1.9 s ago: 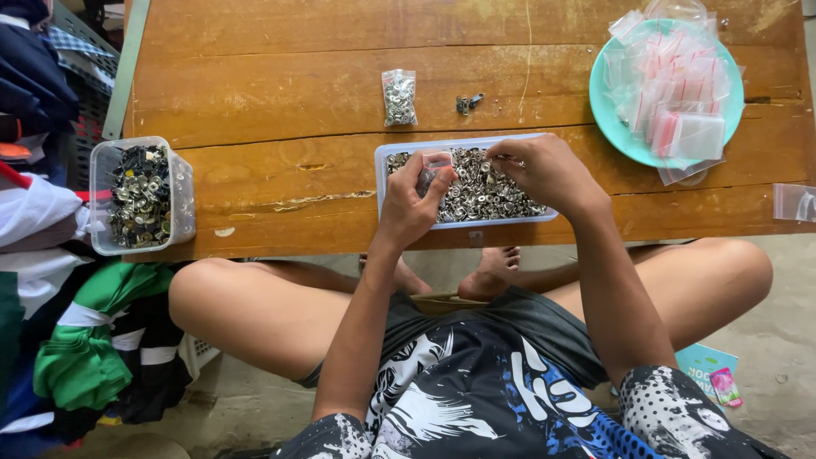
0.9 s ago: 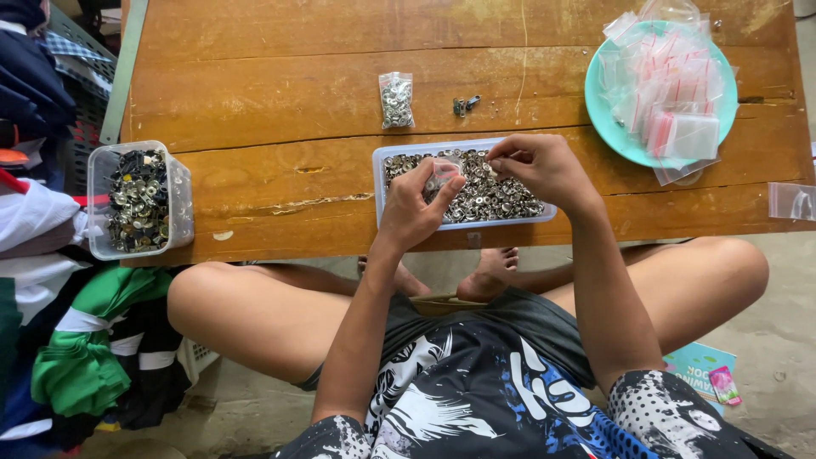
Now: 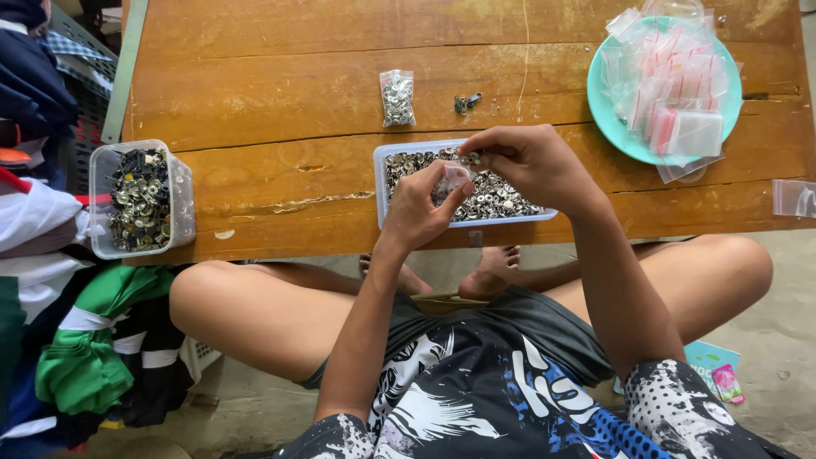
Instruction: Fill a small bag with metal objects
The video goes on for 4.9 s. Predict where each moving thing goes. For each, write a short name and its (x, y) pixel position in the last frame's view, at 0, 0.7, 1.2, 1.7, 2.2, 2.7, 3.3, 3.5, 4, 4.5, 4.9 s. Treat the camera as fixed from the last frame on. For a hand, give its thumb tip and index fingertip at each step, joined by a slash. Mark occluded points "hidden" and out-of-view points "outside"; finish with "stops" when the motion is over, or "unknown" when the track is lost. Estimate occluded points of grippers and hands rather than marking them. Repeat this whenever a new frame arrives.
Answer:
left hand: (476, 187)/(468, 177) (467, 191)/(468, 172) (467, 191)/(462, 162) (456, 173)/(455, 166) (460, 175)/(455, 172) (472, 188)/(462, 179) (476, 193)/(468, 186) (477, 194)/(468, 183) (463, 178)/(454, 169) (467, 191)/(456, 170) (460, 188)/(457, 173)
right hand: (486, 159)/(465, 145) (474, 157)/(462, 151) (476, 177)/(470, 151) (473, 179)/(468, 170) (479, 159)/(469, 152) (490, 160)/(477, 144) (478, 171)/(454, 163) (476, 175)/(457, 165) (495, 176)/(483, 174) (464, 160)/(465, 157) (458, 164)/(456, 158)

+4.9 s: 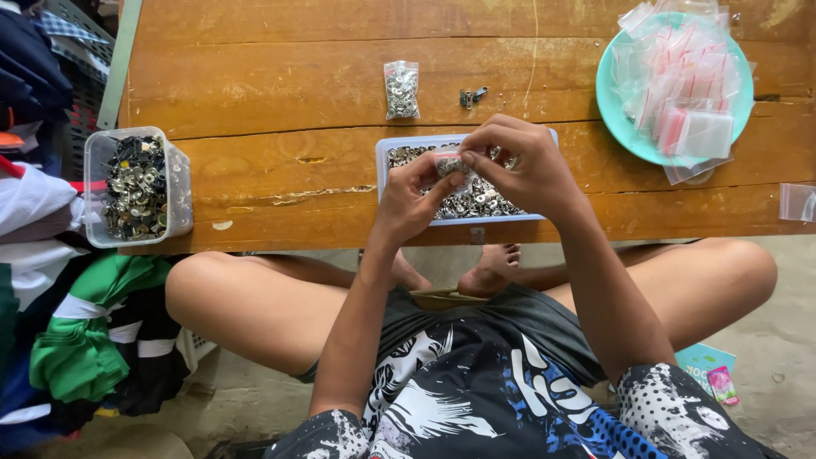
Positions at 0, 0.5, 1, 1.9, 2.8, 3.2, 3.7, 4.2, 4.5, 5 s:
small zip bag filled with metal snaps: (449, 164) (454, 73) (430, 94) (433, 83) stops
small bunch of dark metal pieces: (472, 97) (472, 97) (472, 97) (468, 98) (450, 117) (431, 144) (392, 141) (330, 151) hidden hidden
left hand: (464, 180)/(462, 166) (437, 157)/(429, 129) (438, 162)/(436, 138) (438, 163)/(438, 140) (412, 144)/(424, 124) (424, 146)/(433, 127) (388, 152)/(390, 129) (326, 155)/(328, 140) (333, 165)/(343, 148) (350, 166)/(344, 148)
right hand: (463, 156)/(461, 150) (461, 60)/(463, 58) (429, 70)/(432, 71) (456, 119)/(464, 94) (444, 138)/(433, 120) (450, 148)/(427, 140) (502, 141)/(491, 133) (525, 142)/(521, 142) stops

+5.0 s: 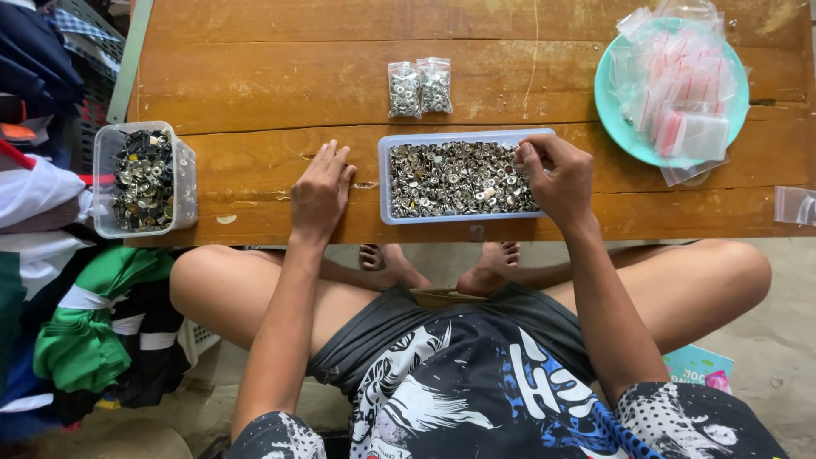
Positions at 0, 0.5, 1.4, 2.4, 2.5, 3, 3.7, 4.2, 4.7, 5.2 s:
small clear zip bag: (691, 172) (691, 172) hidden (476, 159) (470, 161) (473, 157) (457, 171) (454, 162) (460, 161) (460, 157)
left hand: (354, 168)/(348, 151) (381, 160)/(390, 151) (441, 168)/(444, 153) (485, 200)/(457, 141) (472, 183)/(427, 121) (455, 170)/(462, 163) (462, 176)/(441, 197) (459, 169)/(459, 178) (456, 173)/(451, 182) (453, 171)/(454, 176)
right hand: (525, 143)/(519, 147) (523, 148)/(517, 152) (659, 156)/(709, 131) (485, 152)/(490, 140) (477, 151)/(482, 140) (486, 161)/(475, 146) (459, 180)/(455, 178) (459, 170)/(454, 166) (462, 169)/(461, 168) (455, 175)/(450, 163)

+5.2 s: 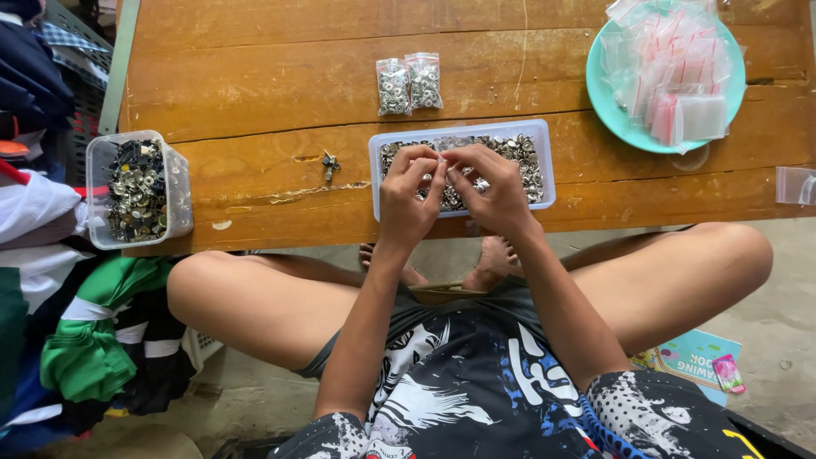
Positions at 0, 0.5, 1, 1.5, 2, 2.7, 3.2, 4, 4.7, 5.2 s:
small clear zip bag: (446, 150) (455, 148) (456, 159) (459, 179) (455, 182) (453, 168) (452, 169) (455, 178) (430, 155) (432, 155)
left hand: (443, 165)/(444, 170) (451, 167)/(449, 177) (428, 153)/(423, 126) (444, 168)/(458, 147) (446, 170)/(457, 156) (421, 152)/(429, 171) (421, 154)/(423, 145) (470, 200)/(465, 146) (454, 170)/(436, 124) (451, 170)/(437, 129)
right hand: (445, 169)/(439, 157) (456, 163)/(451, 159) (462, 167)/(464, 160) (469, 181)/(462, 166) (470, 184)/(468, 175) (479, 168)/(476, 155) (477, 163)/(472, 153) (465, 167)/(468, 162) (492, 144)/(486, 138) (479, 168)/(473, 147)

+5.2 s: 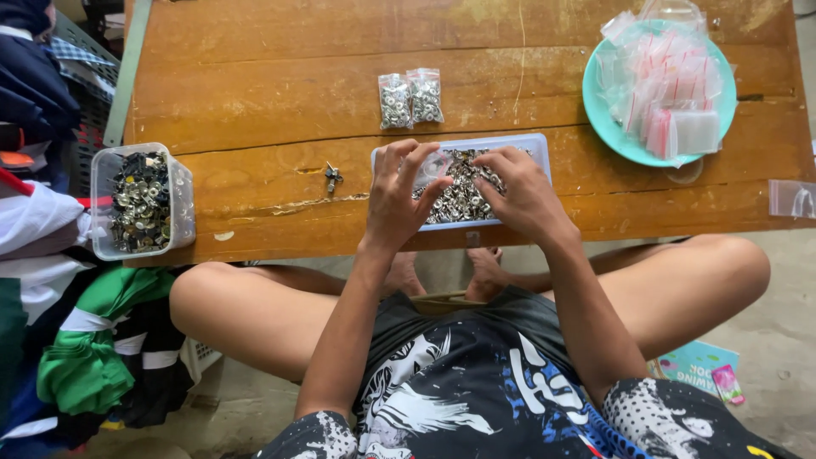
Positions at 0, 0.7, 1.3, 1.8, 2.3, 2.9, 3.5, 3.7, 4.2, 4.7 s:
small clear zip bag: (432, 170) (431, 168) (434, 165) (437, 170) (439, 172) (441, 175) (445, 184) stops
left hand: (451, 184)/(437, 144) (452, 181)/(437, 141) (453, 180)/(439, 140) (457, 185)/(444, 143) (457, 188)/(445, 149) (457, 187)/(448, 154) (463, 193)/(452, 164) (462, 194)/(450, 167) (464, 194)/(450, 164) (461, 191)/(443, 165)
right hand: (479, 182)/(473, 162) (477, 177)/(470, 169) (468, 197)/(464, 173) (477, 179)/(475, 163) (482, 188)/(479, 177) (488, 173)/(477, 161) (493, 173)/(465, 153) (485, 172)/(462, 152) (475, 166)/(454, 155) (472, 164)/(454, 152)

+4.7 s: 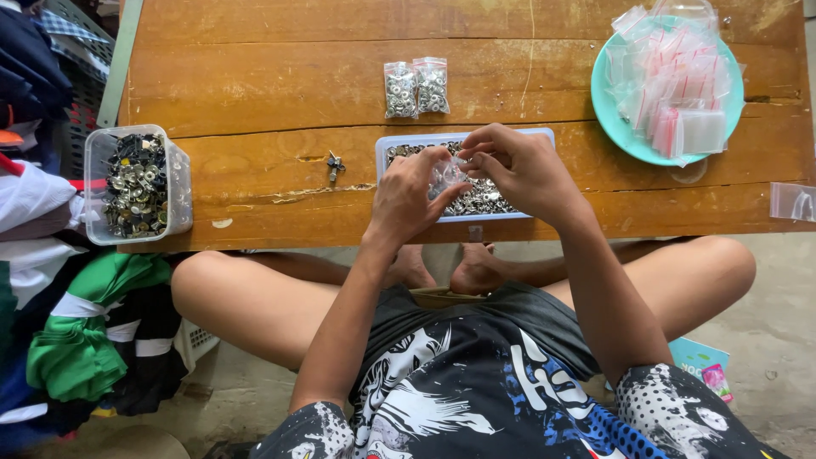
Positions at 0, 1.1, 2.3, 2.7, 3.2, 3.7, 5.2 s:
left hand: (467, 186)/(450, 158) (460, 184)/(440, 154) (466, 186)/(448, 150) (466, 185)/(446, 150) (464, 184)/(446, 148) (464, 184)/(447, 149) (469, 193)/(458, 174)
right hand: (480, 158)/(463, 146) (454, 187)/(439, 145) (484, 161)/(476, 148) (482, 170)/(474, 157) (470, 170)/(469, 165) (484, 153)/(476, 143) (502, 125)/(486, 136)

